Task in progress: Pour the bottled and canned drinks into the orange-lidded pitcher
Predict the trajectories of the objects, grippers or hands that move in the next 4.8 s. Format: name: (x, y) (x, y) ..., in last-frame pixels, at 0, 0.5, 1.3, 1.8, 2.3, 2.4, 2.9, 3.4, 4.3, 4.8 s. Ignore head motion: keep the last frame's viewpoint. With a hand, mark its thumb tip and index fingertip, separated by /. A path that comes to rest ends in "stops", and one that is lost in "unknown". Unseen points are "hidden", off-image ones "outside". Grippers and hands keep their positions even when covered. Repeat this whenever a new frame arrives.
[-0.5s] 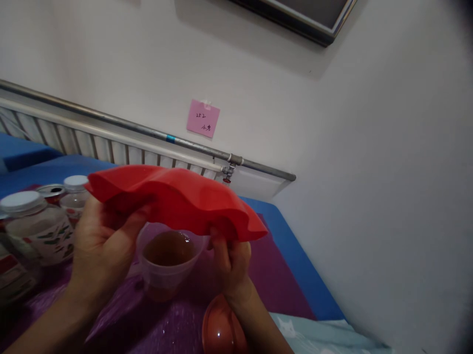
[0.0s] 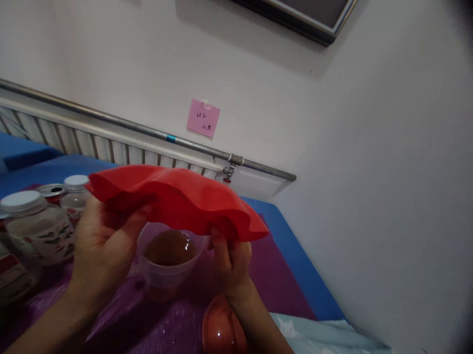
right hand: (217, 228)/(209, 224) (217, 228)/(209, 228) (218, 228)/(211, 233) (218, 228)/(210, 230) (219, 228)/(210, 230) (219, 228)/(210, 232) (219, 228)/(212, 235) (217, 228)/(211, 236) (217, 227)/(212, 240) (218, 227)/(212, 236)

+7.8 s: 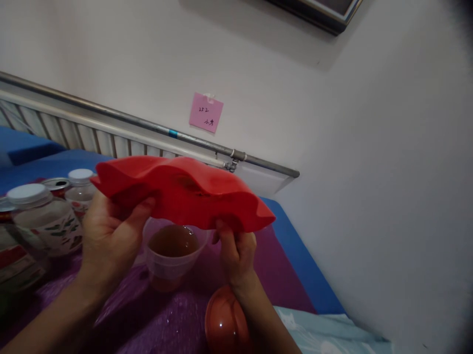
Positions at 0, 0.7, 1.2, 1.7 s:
red scalloped plastic plate: (183, 191) (182, 191) (180, 190) (171, 195)
left hand: (158, 196)/(137, 172) (158, 197)/(137, 171) (142, 186)/(132, 167) (116, 183)/(124, 175)

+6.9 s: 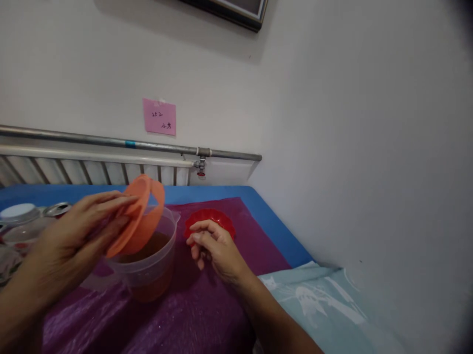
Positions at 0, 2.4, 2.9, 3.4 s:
orange pitcher lid: (136, 217) (129, 233) (147, 233) (138, 230)
clear plastic pitcher: (146, 261) (134, 260) (149, 261) (148, 264)
left hand: (126, 222)/(138, 204) (105, 192)/(105, 216) unknown
right hand: (193, 236)/(192, 230) (141, 282)/(171, 232) (145, 278)/(170, 236) (151, 277)/(171, 226)

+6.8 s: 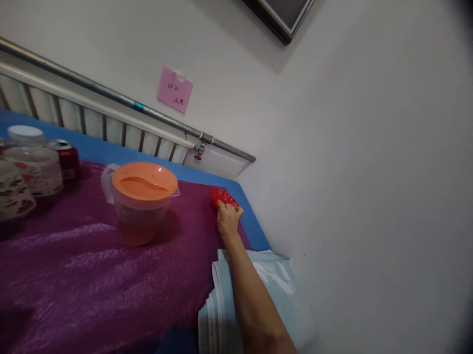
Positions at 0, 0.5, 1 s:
red scalloped plastic plate: (225, 201) (190, 227) (187, 228)
right hand: (221, 207)/(218, 208) (180, 249)/(172, 250) (160, 252)/(157, 242)

